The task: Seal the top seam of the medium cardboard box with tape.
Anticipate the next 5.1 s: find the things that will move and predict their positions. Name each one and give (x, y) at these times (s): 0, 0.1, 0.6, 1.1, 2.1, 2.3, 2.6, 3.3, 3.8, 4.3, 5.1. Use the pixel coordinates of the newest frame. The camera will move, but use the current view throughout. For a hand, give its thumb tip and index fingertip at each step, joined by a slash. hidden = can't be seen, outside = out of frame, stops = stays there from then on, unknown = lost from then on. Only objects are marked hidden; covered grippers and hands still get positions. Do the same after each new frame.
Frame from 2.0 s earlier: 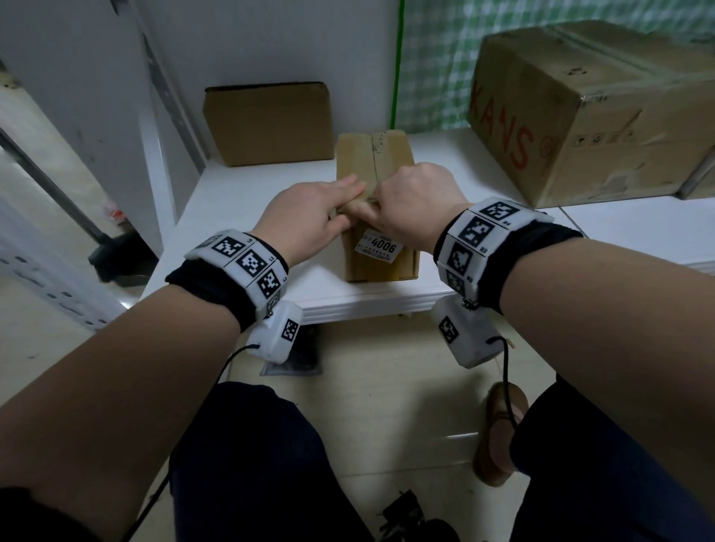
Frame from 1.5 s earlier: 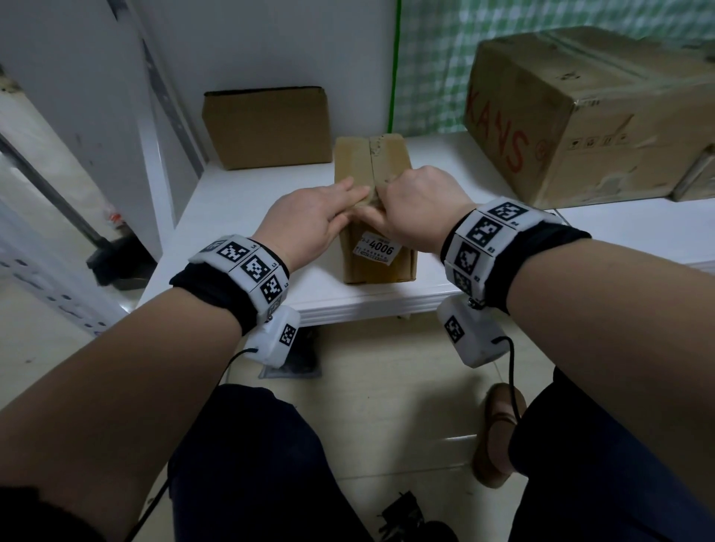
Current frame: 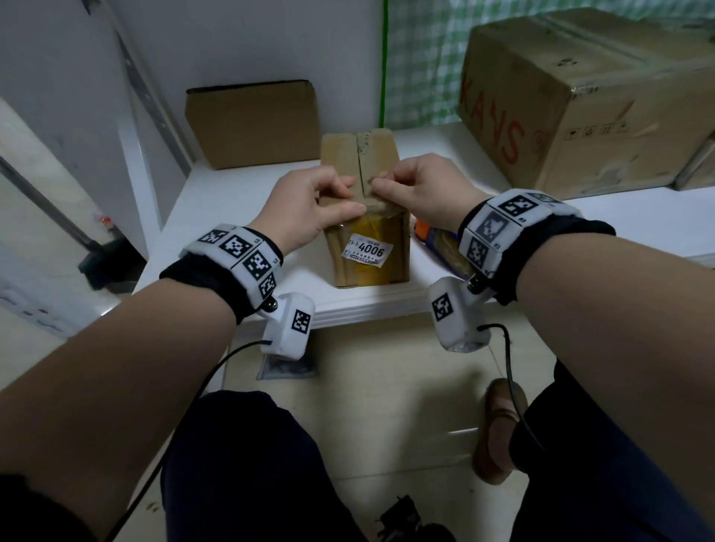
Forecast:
left hand: (360, 209)/(349, 201) (360, 211)/(348, 200) (362, 238)/(349, 200) (398, 211)/(367, 200) (410, 218)/(372, 185) (410, 223)/(373, 179) (402, 229)/(372, 181) (385, 228)/(375, 171) (364, 225)/(363, 170) (350, 232)/(352, 172) (359, 218)/(345, 174)
right hand: (368, 182)/(380, 198) (369, 183)/(380, 200) (381, 185)/(370, 195) (393, 176)/(375, 192) (407, 159)/(380, 186) (414, 160)/(385, 184) (440, 132)/(417, 173) (392, 176)/(388, 202) (385, 184)/(409, 237) (390, 187)/(405, 237) (371, 198)/(378, 175)

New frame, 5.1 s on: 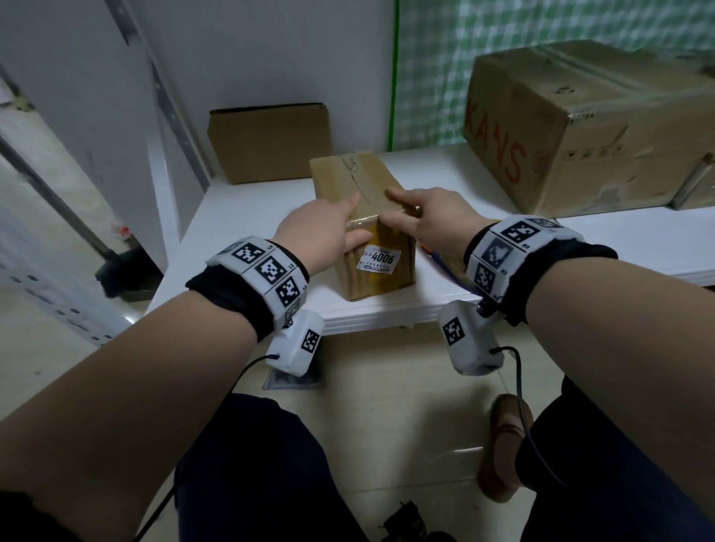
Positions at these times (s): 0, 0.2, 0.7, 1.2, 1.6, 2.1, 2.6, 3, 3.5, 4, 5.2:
narrow taped cardboard box: (366, 226) (365, 225) (360, 227) (352, 231) (337, 241) (345, 245) (364, 233) (376, 226) (393, 227) (405, 223) (405, 223)
orange and blue tape dispenser: (447, 266) (447, 266) (447, 266) (447, 266) (447, 266) (447, 266) (485, 253) (495, 227) (529, 174) (566, 138) (606, 173)
left hand: (370, 231)/(357, 190) (363, 250)/(356, 191) (339, 237)/(355, 204) (340, 244)/(347, 201) (328, 251)/(333, 166) (345, 251)/(337, 186) (384, 218)/(336, 219) (395, 199)/(340, 212) (412, 202)/(372, 198) (403, 78)/(421, 126) (325, 155)/(330, 160)
right hand: (382, 213)/(388, 192) (379, 223)/(386, 189) (388, 220)/(375, 191) (351, 250)/(374, 204) (387, 252)/(372, 191) (450, 228)/(446, 191) (466, 267)/(499, 264) (481, 212)/(501, 231) (548, 123)/(534, 157) (562, 72)/(550, 104) (540, 95)/(530, 140)

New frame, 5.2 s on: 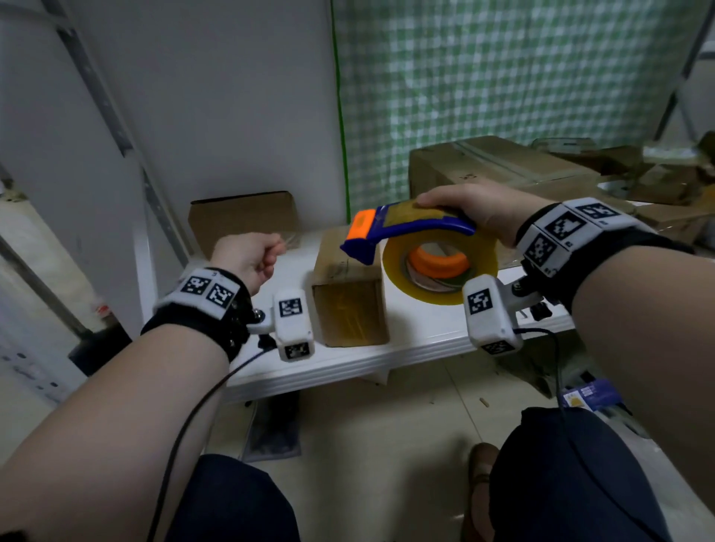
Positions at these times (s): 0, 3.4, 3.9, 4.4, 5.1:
narrow taped cardboard box: (350, 287) (350, 287) (350, 289) (333, 285) (333, 280)
orange and blue tape dispenser: (430, 249) hidden hidden (360, 281) (373, 284)
left hand: (277, 237)/(280, 241) (296, 282)/(313, 295) (327, 281)/(313, 263) (318, 304)/(330, 266) (316, 310)/(324, 256)

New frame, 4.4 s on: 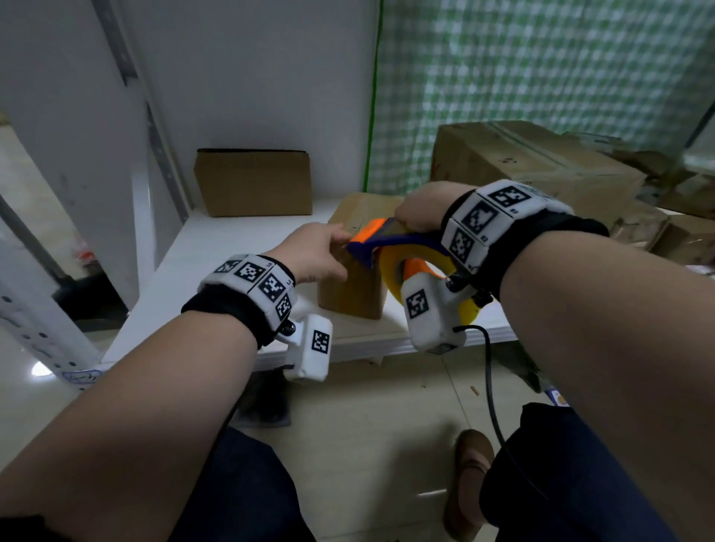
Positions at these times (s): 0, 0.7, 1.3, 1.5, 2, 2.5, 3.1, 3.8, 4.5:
narrow taped cardboard box: (357, 259) (359, 254) (367, 251) (366, 251) (369, 252) (377, 250) (373, 250) stops
orange and blue tape dispenser: (413, 259) (423, 267) (472, 283) (471, 286) (473, 305) (447, 306) (426, 317) (444, 276) (444, 290)
left hand: (346, 278)/(360, 238) (341, 284)/(352, 227) (339, 284)/(353, 223) (338, 285)/(352, 224) (353, 264)/(349, 231) (385, 255)/(347, 259) (378, 263)/(348, 254) (375, 269)/(353, 254) (362, 287)/(359, 226)
right hand: (396, 221)/(401, 224) (400, 227)/(421, 255) (446, 250)/(460, 277) (446, 253)/(455, 277) (445, 272)/(465, 294) (424, 271)/(445, 292) (418, 275)/(424, 291) (448, 266)/(456, 276) (428, 278)/(462, 283)

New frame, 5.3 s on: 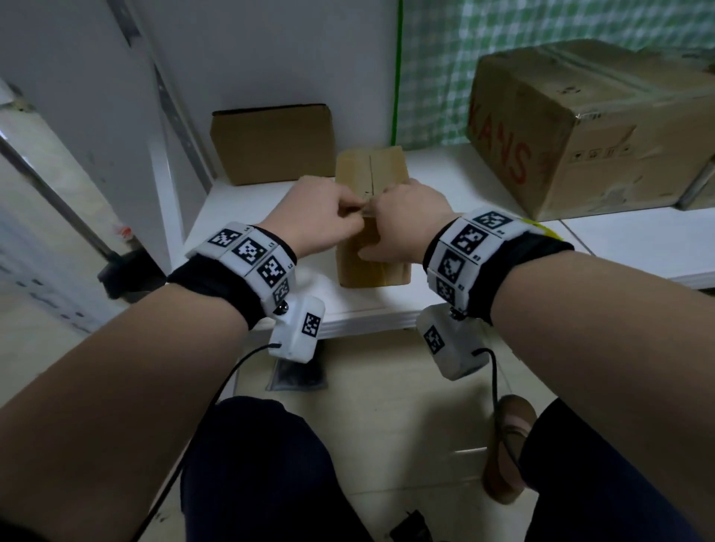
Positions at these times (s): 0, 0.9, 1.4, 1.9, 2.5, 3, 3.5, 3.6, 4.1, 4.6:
left hand: (359, 213)/(363, 212) (348, 247)/(358, 195) (350, 235)/(360, 195) (350, 223)/(366, 197) (356, 222)/(367, 196) (399, 217)/(380, 202) (403, 209)/(379, 208) (406, 214)/(381, 208) (414, 209)/(381, 216) (399, 211)/(366, 222)
right hand: (353, 247)/(373, 221) (343, 210)/(383, 217) (349, 215)/(385, 221) (366, 242)/(390, 224) (425, 251)/(376, 194) (430, 225)/(383, 190) (415, 234)/(380, 197) (412, 236)/(379, 197) (404, 235)/(379, 195) (397, 224)/(378, 197)

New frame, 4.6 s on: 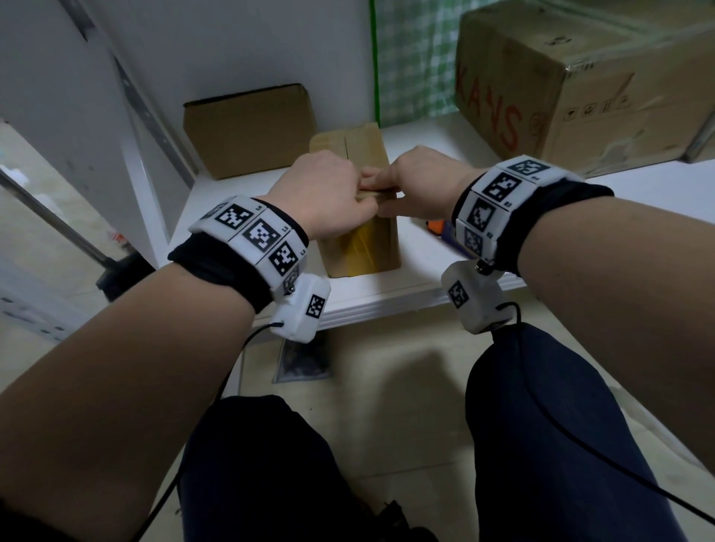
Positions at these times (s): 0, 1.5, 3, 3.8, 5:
narrow taped cardboard box: (356, 201) (351, 201) (354, 200) (362, 197) outside
left hand: (375, 193)/(341, 207) (349, 228)/(342, 195) (359, 212)/(339, 176) (314, 151)/(326, 157) outside
right hand: (377, 206)/(355, 179) (358, 160)/(369, 183) (362, 204)/(359, 183) (339, 174)/(379, 158) outside

